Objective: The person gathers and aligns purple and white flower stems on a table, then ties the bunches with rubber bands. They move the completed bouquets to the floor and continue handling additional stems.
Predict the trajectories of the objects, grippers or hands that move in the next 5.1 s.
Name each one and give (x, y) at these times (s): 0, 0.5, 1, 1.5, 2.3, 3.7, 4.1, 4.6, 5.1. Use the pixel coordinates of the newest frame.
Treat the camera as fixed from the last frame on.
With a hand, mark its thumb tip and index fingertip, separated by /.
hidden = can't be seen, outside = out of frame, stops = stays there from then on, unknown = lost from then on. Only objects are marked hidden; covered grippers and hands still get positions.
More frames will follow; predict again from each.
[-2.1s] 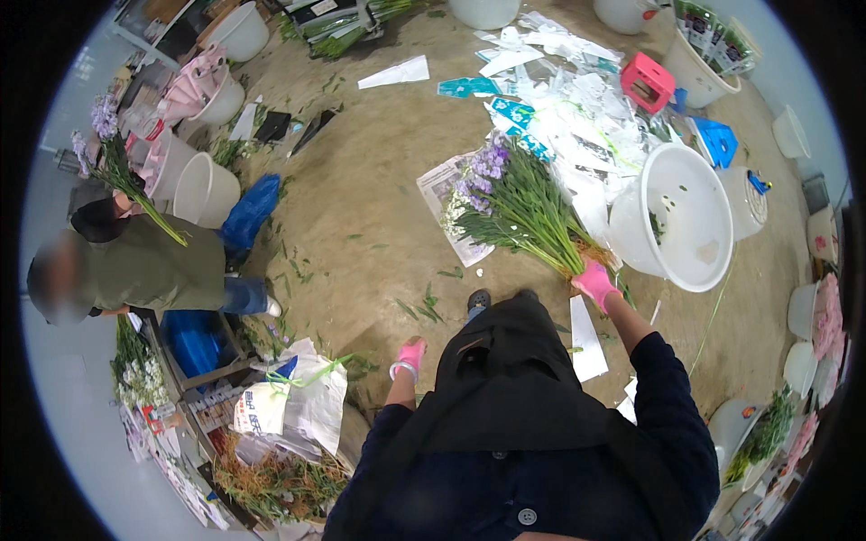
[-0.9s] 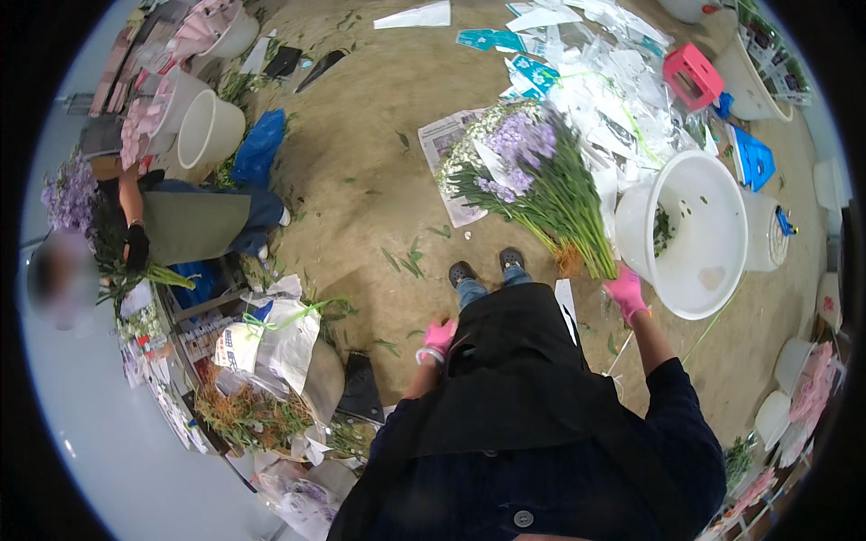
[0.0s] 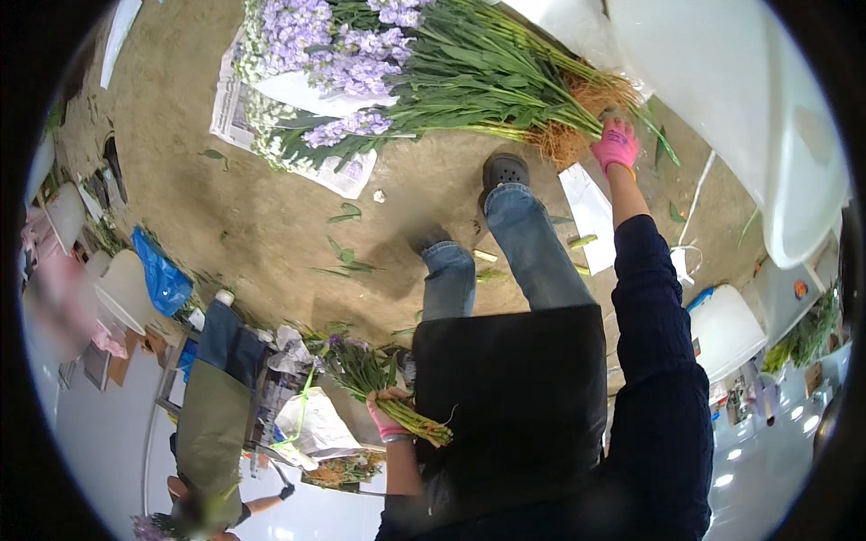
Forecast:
small bunch of purple flowers: (386, 390) (375, 395) (365, 431) (446, 442) (425, 416) hidden hidden hidden hidden
leafy bunch of lilac flowers: (467, 81) (481, 100) (558, 192) (403, 50) (359, 141) (411, 19) (372, 76) stops
left hand: (365, 393)/(382, 400) (372, 394)/(390, 405) (358, 429)/(374, 434) (433, 439)/(442, 443) (407, 417)/(407, 405) (479, 389)/(480, 381) (465, 396)/(463, 381) (469, 376)/(468, 361) (491, 410)/(489, 393)
right hand: (596, 143)/(609, 126) (617, 223)/(632, 209) (680, 356)/(685, 348) (636, 268)/(654, 211) (390, 329)/(408, 295) (688, 356)/(690, 311) (651, 221)/(657, 152) (609, 265)/(611, 237) (602, 258)/(600, 221)

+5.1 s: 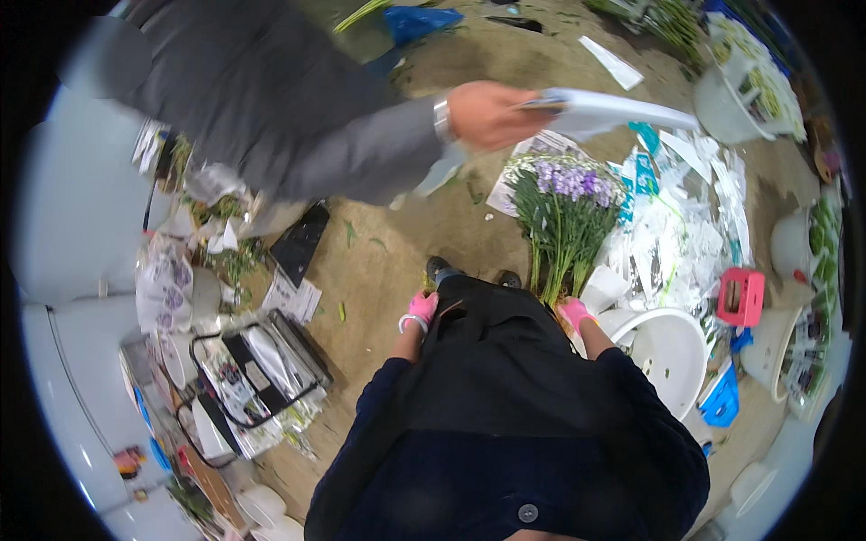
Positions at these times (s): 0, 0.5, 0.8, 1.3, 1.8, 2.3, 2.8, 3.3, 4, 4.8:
long-stemmed bunch of purple flowers: outside outside outside outside (342, 30) (415, 63) (459, 289) (518, 315) (565, 233) (565, 233)
left hand: (436, 293)/(432, 291) (421, 302)/(421, 301) (389, 315)/(390, 317) (365, 317)/(370, 319) (353, 300)/(355, 305) (335, 210)/(336, 214) (359, 231)/(358, 232) (422, 235)/(422, 238) (451, 202)/(448, 215) (469, 207)/(460, 224)
right hand: (557, 306)/(562, 304) (542, 290)/(549, 290) (482, 265)/(489, 263) (379, 178)/(382, 188) (343, 53)/(346, 63) (400, 123)/(399, 129) (432, 335)/(432, 339) (465, 374)/(475, 374) (522, 298)/(526, 299) (521, 278)/(524, 280)

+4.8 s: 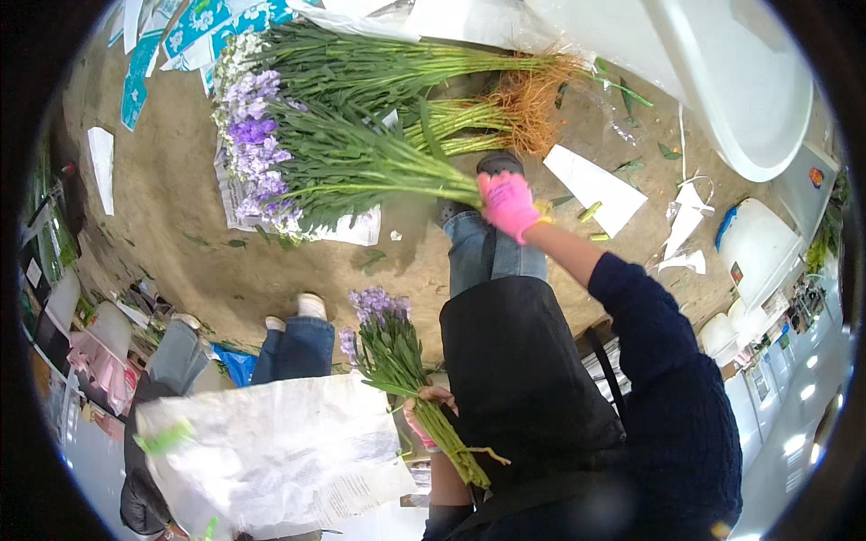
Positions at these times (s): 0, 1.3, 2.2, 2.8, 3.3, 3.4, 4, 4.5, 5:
small bunch of purple flowers: (409, 383) (488, 424) (445, 460) (465, 428) (468, 445) (469, 443) (463, 439) stops
long-stemmed bunch of purple flowers: (372, 165) (373, 462) (350, 496) (344, 506) (342, 514) (344, 513) (376, 507) (371, 504) (365, 497)
left hand: (414, 395)/(442, 397) (459, 400)/(470, 389) (413, 427)/(427, 415) (437, 396)/(445, 377) (425, 410)/(433, 396) (426, 410)/(433, 394) (431, 412)/(449, 390) stops
right hand: (488, 198)/(489, 187) (509, 425)/(503, 394) (471, 464)/(453, 426) (471, 463)/(464, 424) (464, 465)/(469, 442) (465, 464)/(469, 441) (475, 466)/(483, 442) (470, 465)/(477, 437) (471, 460)/(479, 425)

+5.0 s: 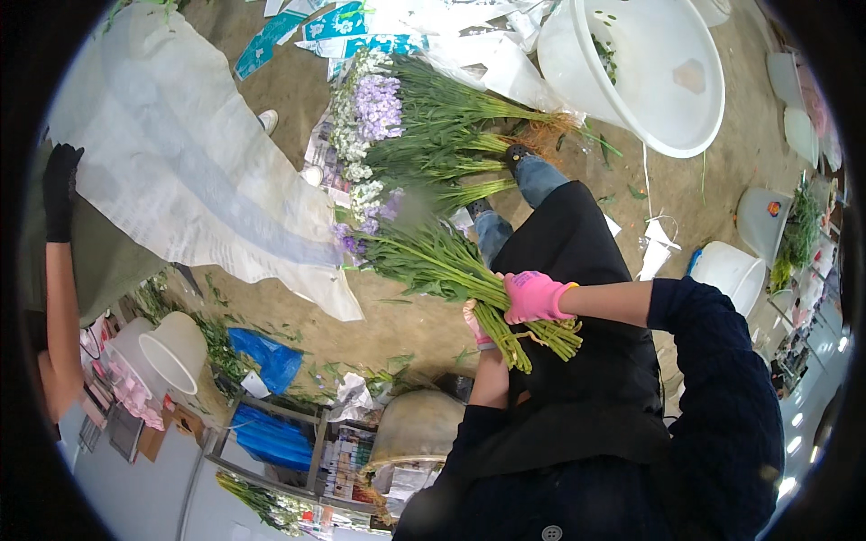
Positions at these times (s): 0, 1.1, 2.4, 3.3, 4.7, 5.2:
small bunch of purple flowers: (497, 329) (505, 327) (473, 309) (536, 283) (493, 320) (497, 311)
long-stemmed bunch of purple flowers: (447, 268) (447, 269) (585, 181) (504, 261) (531, 180) (589, 205)
left hand: (471, 299)/(485, 276) (476, 297)/(488, 277) (482, 308)/(486, 306) (529, 269)/(551, 254) (488, 322)/(498, 317) (494, 318)/(499, 306)
right hand: (511, 319)/(515, 294) (512, 315)/(519, 291) (636, 223)/(637, 230) (567, 291)/(582, 271) (599, 229)/(603, 234) (618, 220)/(629, 231)

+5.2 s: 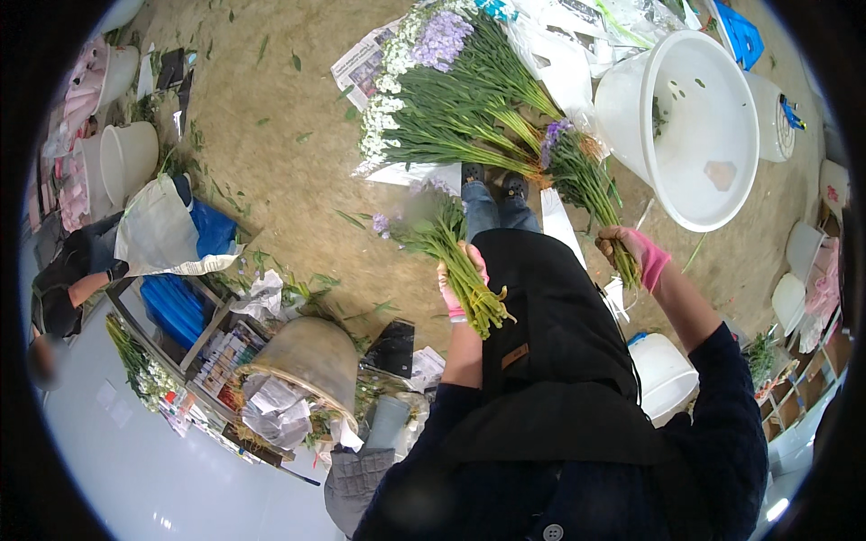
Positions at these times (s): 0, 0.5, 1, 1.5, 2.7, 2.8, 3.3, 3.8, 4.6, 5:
small bunch of purple flowers: (449, 253) (461, 248) (451, 249) (464, 256) (469, 235) (470, 235) (471, 244) (445, 250) (409, 183) (458, 143)
long-stemmed bunch of purple flowers: (589, 192) (578, 181) (586, 160) (567, 166) (457, 118) (457, 118) (457, 118) (457, 118) hidden hidden
left hand: (444, 258)/(454, 249) (455, 251)/(466, 249) (447, 256)/(451, 260) (462, 261)/(459, 259) (470, 242)/(483, 233) (477, 237)/(490, 231) (478, 240)/(480, 236) (456, 244)/(456, 246) (473, 204)/(446, 211) (467, 235)/(459, 233)
right hand: (602, 231)/(607, 246) (600, 243)/(600, 255) (611, 224)/(610, 238) (600, 230)/(599, 244) (507, 249)/(513, 239) (499, 271)/(506, 250) (548, 245)/(550, 219) (574, 172)/(581, 140) (528, 256)/(531, 236) (595, 211)/(599, 189)

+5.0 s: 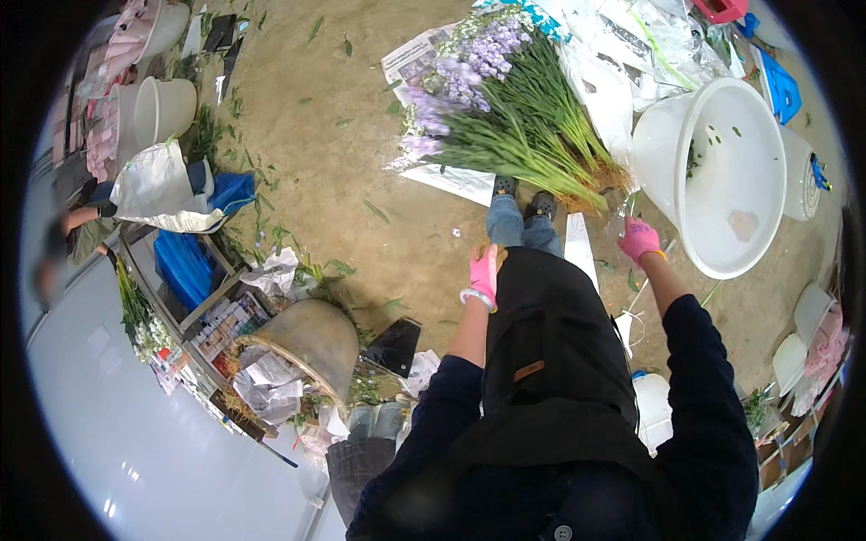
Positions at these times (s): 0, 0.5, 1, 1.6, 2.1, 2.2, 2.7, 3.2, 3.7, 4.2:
left hand: (492, 245)/(484, 242) (491, 295)/(495, 298) (498, 298)/(500, 293) (458, 341)/(458, 335) (480, 374)/(476, 369) (473, 370)/(476, 363) (465, 342)/(467, 338) (426, 349)/(427, 344) (422, 355)/(423, 353) (431, 285)/(436, 287)
right hand: (619, 242)/(626, 222) (611, 252)/(612, 251) (613, 210)/(604, 186) unknown

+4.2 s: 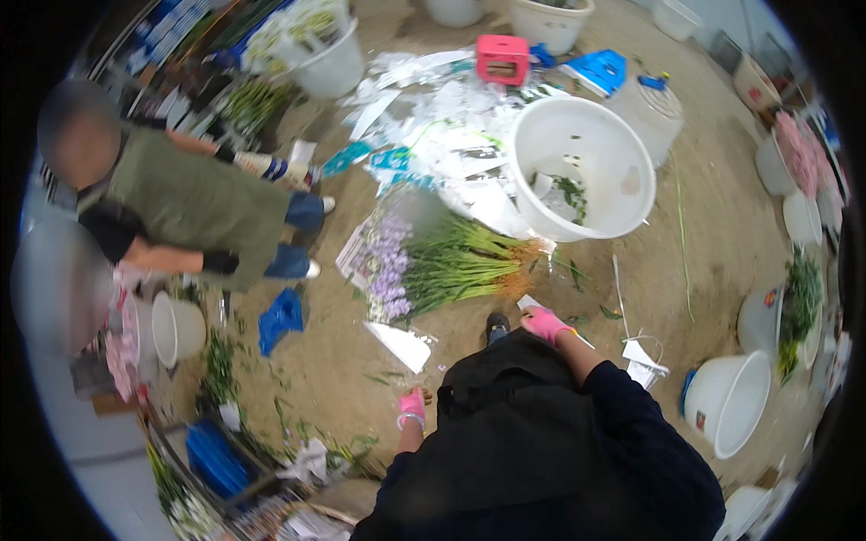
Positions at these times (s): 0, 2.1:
left hand: (418, 386)/(425, 388) (468, 313)/(473, 315)
right hand: (522, 318)/(522, 317) (607, 391)/(601, 386)

